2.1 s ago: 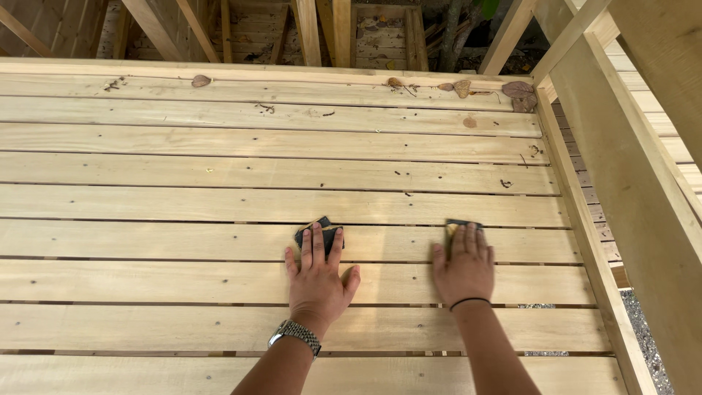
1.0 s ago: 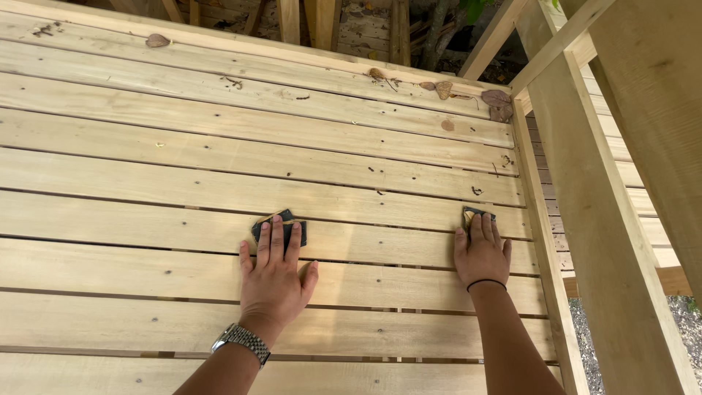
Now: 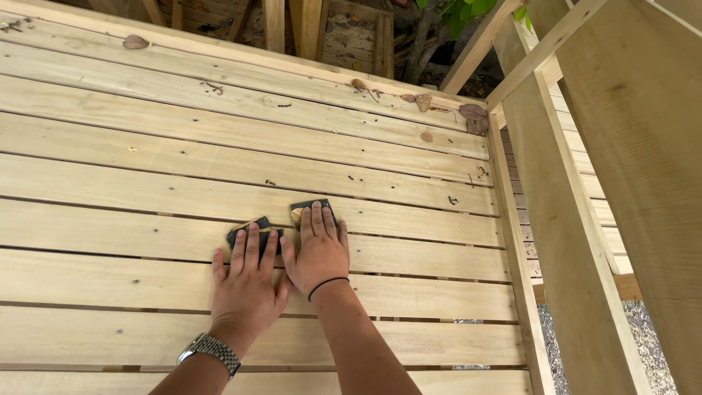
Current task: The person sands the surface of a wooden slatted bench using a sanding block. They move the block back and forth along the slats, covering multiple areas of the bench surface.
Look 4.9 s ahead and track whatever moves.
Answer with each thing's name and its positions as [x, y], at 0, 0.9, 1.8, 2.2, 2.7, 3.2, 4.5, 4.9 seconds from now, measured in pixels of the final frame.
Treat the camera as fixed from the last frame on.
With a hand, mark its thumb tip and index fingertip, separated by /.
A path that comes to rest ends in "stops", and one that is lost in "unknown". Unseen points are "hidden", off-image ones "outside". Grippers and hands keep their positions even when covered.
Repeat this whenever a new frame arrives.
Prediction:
dark folded sandpaper pad: [313, 214] [448, 237] [413, 242] [396, 239] [407, 238] [414, 247] [421, 244] [393, 239]
right hand: [300, 238]/[321, 211] [425, 240]/[439, 229] [417, 243]/[416, 240] [399, 247]/[394, 239] [412, 243]/[406, 239] [413, 259]/[402, 242] [423, 256]/[413, 238] [378, 256]/[389, 235]

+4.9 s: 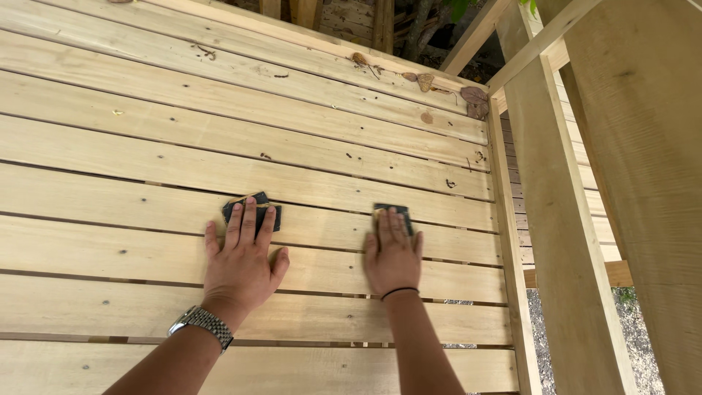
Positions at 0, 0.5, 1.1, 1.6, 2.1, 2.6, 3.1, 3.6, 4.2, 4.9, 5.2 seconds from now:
dark folded sandpaper pad: [392, 218] [363, 208] [383, 198] [322, 186] [418, 170] [472, 187] [425, 170] [357, 171] [365, 166] [453, 189] [390, 186]
left hand: [285, 249]/[269, 208] [290, 248]/[273, 205] [317, 240]/[296, 191] [309, 241]/[293, 192] [307, 236]/[289, 190] [303, 238]/[284, 190] [302, 238]/[284, 193] [305, 239]/[287, 192] [311, 238]/[291, 193] stops
right hand: [375, 235]/[387, 215] [354, 224]/[367, 207] [362, 214]/[383, 196] [312, 210]/[328, 185] [383, 174]/[408, 162] [439, 179]/[459, 171] [403, 178]/[419, 163] [342, 193]/[360, 170] [346, 188]/[368, 163] [418, 196]/[440, 179] [360, 212]/[388, 188]

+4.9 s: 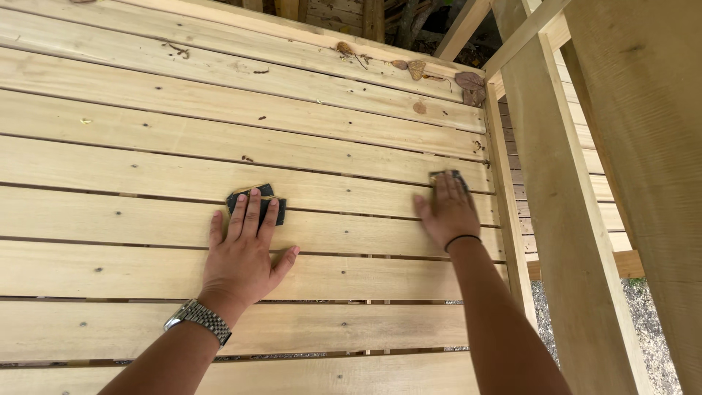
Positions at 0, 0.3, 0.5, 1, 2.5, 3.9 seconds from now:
dark folded sandpaper pad: [448, 184] [379, 184] [410, 190] [448, 194] [429, 207] [344, 211]
right hand: [410, 194]/[434, 173] [348, 214]/[378, 187] [380, 214]/[398, 189] [453, 192]/[483, 188] [397, 221]/[414, 194] [326, 233]/[355, 203]

